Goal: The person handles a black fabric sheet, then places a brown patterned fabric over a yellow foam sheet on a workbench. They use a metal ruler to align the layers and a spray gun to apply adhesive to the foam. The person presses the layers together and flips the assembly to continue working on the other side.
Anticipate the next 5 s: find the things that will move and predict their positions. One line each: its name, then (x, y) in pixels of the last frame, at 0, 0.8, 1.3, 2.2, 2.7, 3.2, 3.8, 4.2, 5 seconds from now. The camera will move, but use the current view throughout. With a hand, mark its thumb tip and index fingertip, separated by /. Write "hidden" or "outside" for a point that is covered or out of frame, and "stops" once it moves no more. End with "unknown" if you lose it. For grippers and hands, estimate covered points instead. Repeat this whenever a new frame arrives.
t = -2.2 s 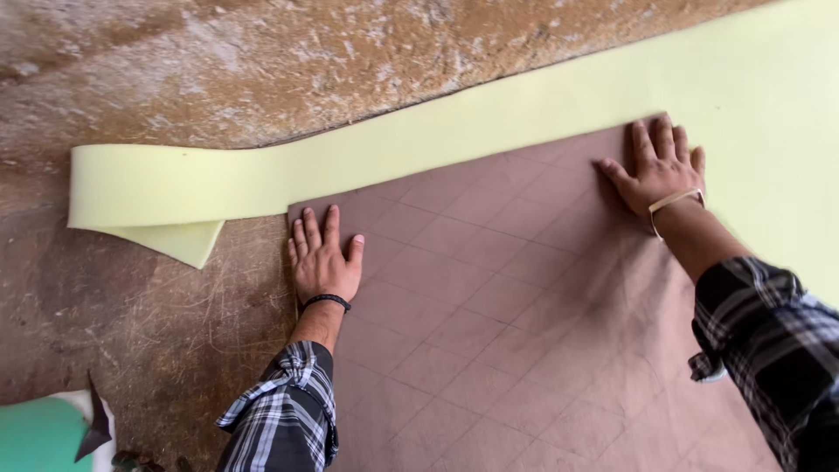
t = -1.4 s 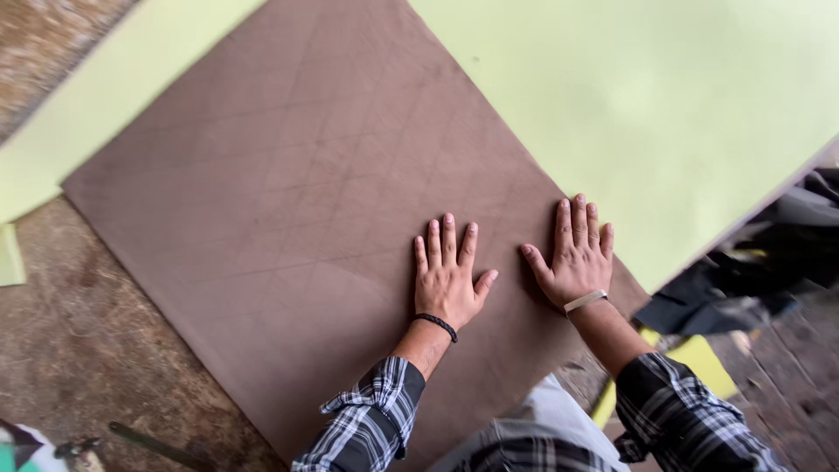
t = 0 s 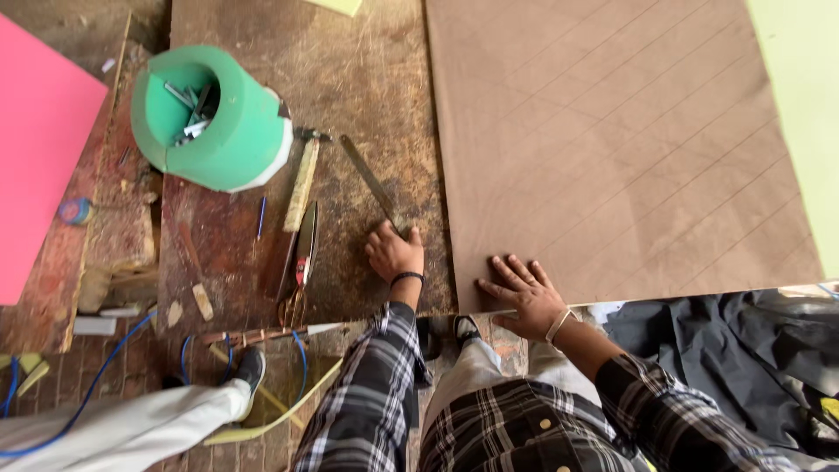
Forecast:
flat metal ruler blade: (371, 184) (547, 18) outside outside outside outside outside outside outside
left hand: (414, 229)/(385, 224) (538, 106)/(538, 103) outside outside outside outside outside outside outside
right hand: (501, 320)/(482, 280) (568, 109)/(560, 99) outside outside outside outside outside outside outside

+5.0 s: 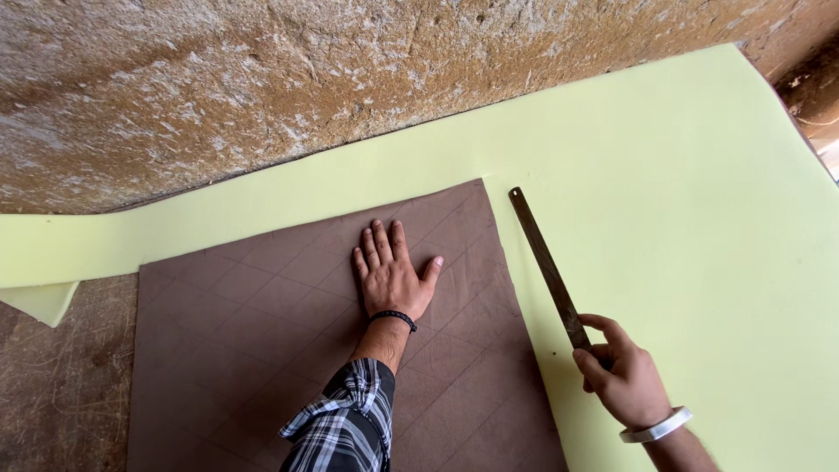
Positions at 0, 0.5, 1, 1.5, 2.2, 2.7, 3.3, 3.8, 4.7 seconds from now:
flat metal ruler blade: (548, 269) (510, 244) (495, 229) (500, 234) (516, 297) (527, 423) outside outside outside
left hand: (438, 258)/(392, 221) (437, 258)/(392, 223) (436, 258)/(391, 223) (436, 258)/(391, 223) (434, 262)/(391, 223) outside/(485, 459) outside outside outside
right hand: (574, 345)/(582, 323) (529, 315)/(533, 283) (522, 309)/(525, 277) (523, 312)/(526, 281) (538, 388)/(541, 356) outside outside outside outside

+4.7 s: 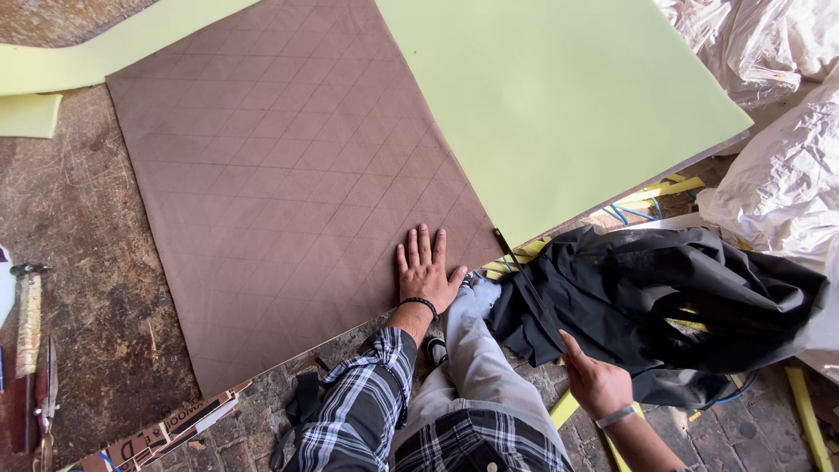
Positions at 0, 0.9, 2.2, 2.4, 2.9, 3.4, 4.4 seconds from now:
large yellow foam sheet with long strip: (557, 98) (557, 98) (557, 98) outside outside outside (508, 97)
flat metal ruler blade: (528, 285) (184, 277) hidden hidden (22, 308) stops
left hand: (463, 270)/(440, 227) (215, 309)/(220, 313) (103, 109)/(97, 106) (73, 79)/(62, 83) (114, 10)/(113, 6) (287, 77)/(298, 78) (436, 211)/(426, 191)
right hand: (561, 358)/(560, 329) (321, 296)/(316, 278) (202, 244)/(212, 179) (249, 235)/(238, 190) (206, 235)/(222, 183) (301, 75)/(298, 75) (560, 179)/(568, 186)

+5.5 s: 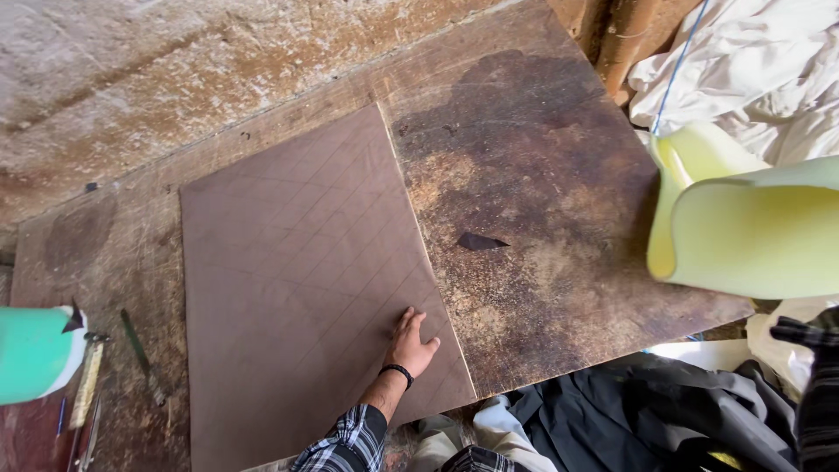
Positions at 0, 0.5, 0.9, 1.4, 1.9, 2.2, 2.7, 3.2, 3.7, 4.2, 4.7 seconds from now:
brown patterned fabric with dark backing: (315, 288) (315, 288) (315, 288) (300, 273) (304, 249) (319, 231) (340, 278) (312, 303) (322, 302) (349, 295) (386, 265)
rectangular yellow foam panel: hidden hidden hidden (297, 273) (301, 250) (313, 234) (325, 285) (289, 314) (263, 321) (238, 328) (238, 328)
small dark fabric scrap: (481, 241) (481, 241) (531, 198) hidden hidden hidden hidden hidden hidden hidden hidden
left hand: (434, 341)/(421, 315) (384, 364)/(374, 340) (327, 415)/(310, 413) (294, 412)/(300, 423) (260, 409)/(265, 406) (202, 377)/(207, 376) (221, 410)/(220, 412) (175, 419)/(168, 417) (173, 432)/(165, 433) (252, 372)/(246, 359) (379, 327)/(378, 309)

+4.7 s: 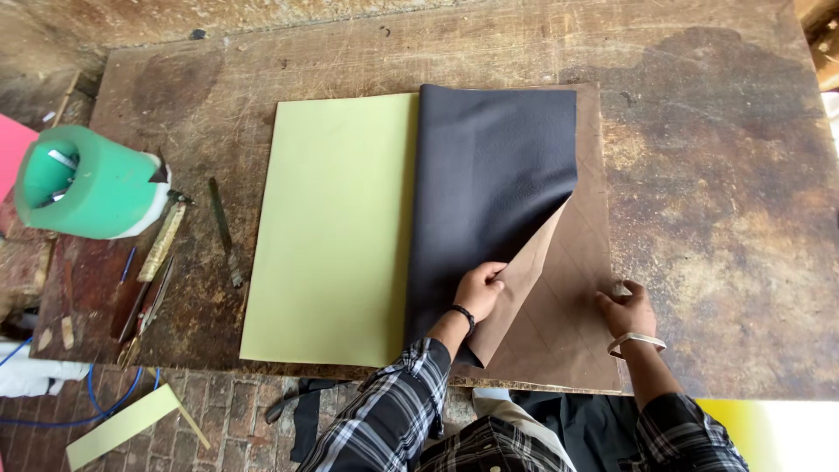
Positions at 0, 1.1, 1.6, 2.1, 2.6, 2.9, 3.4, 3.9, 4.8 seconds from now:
brown patterned fabric with dark backing: (511, 223) (520, 221) (530, 225) (534, 221) (533, 218) (581, 197) stops
metal spray gun: hidden hidden hidden hidden outside outside outside outside (1, 203)
blue air hose: (94, 406) (94, 406) (94, 406) (94, 406) (94, 406) (94, 406) (94, 406) outside (75, 401)
left hand: (501, 280)/(504, 263) (462, 331)/(457, 309) (466, 343)/(461, 308) (463, 338)/(459, 316) (414, 341)/(415, 330) (305, 325)/(308, 319) (102, 259)/(91, 263) (79, 239)/(66, 249) (184, 288)/(173, 262)
right hand: (601, 292)/(627, 283) (569, 282)/(597, 254) (549, 270)/(562, 234) (541, 224)/(548, 201) (521, 232)/(525, 214) (411, 244)/(410, 235) (244, 273)/(246, 264) (243, 318)/(249, 313) (176, 266)/(218, 224)

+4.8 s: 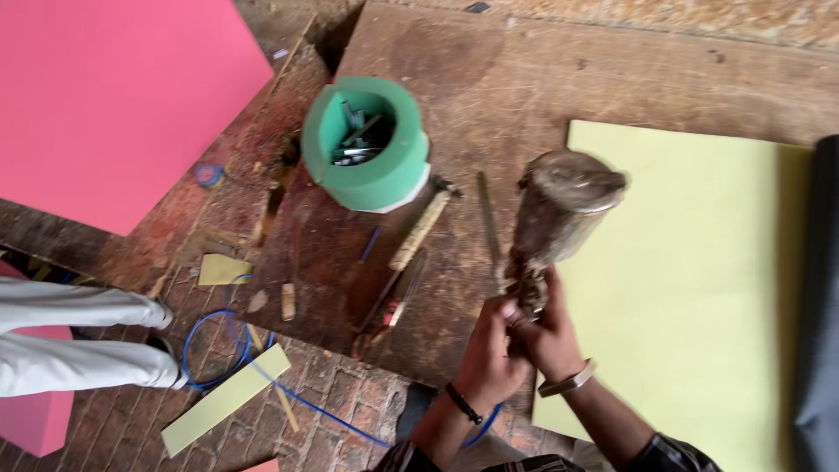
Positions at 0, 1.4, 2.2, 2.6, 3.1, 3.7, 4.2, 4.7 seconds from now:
metal spray gun: (548, 243) outside outside outside outside outside outside (737, 332)
blue air hose: (334, 420) outside outside outside outside outside outside outside
left hand: (528, 341)/(515, 303) outside outside outside outside outside outside outside
right hand: (511, 306)/(545, 261) (790, 227)/(785, 220) (782, 461)/(744, 420) outside outside outside outside (627, 340)/(647, 285)

